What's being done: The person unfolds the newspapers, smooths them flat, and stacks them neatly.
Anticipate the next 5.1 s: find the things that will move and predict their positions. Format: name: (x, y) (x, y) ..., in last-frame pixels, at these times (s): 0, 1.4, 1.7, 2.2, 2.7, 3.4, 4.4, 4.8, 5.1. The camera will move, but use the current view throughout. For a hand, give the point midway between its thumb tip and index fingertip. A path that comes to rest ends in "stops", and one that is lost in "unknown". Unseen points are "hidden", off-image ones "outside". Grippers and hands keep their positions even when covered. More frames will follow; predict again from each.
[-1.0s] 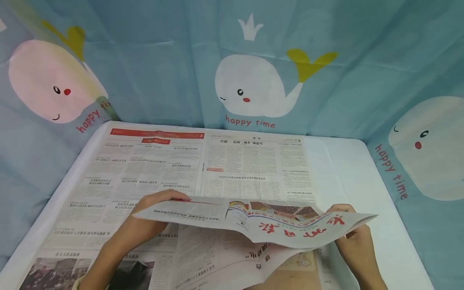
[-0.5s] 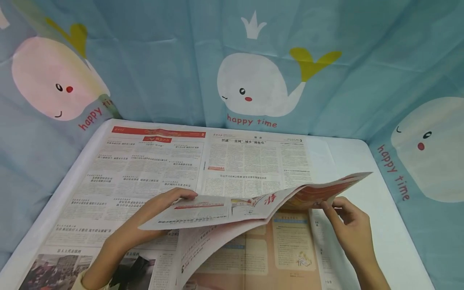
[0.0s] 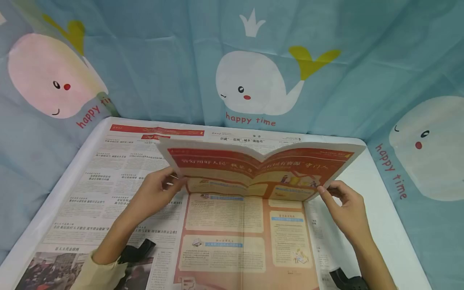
left hand: (183, 177) (186, 183) (188, 186) (189, 191) (190, 199) (190, 203) (189, 195) stops
right hand: (317, 188) (304, 184) (304, 187) (306, 189) (305, 191) (304, 193) (254, 199) (224, 201) (209, 196)

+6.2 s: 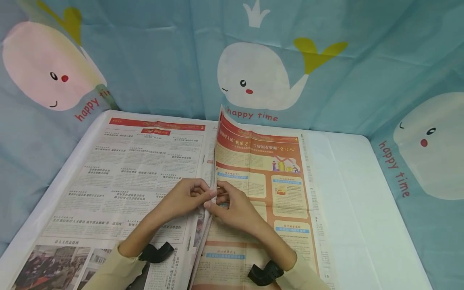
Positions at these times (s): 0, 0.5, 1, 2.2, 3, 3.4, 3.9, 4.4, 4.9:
newspaper with an orange back page: (255, 205) (253, 205) (238, 205) (237, 207) (236, 204) (233, 201) (240, 201) (228, 201) (231, 200)
left hand: (207, 199) (204, 197) (192, 192) (160, 194) (134, 193) (114, 191) (111, 189) (90, 181) (86, 183)
right hand: (203, 194) (210, 195) (225, 192) (292, 187) (327, 185) (338, 188) (349, 193) (348, 198) (349, 200)

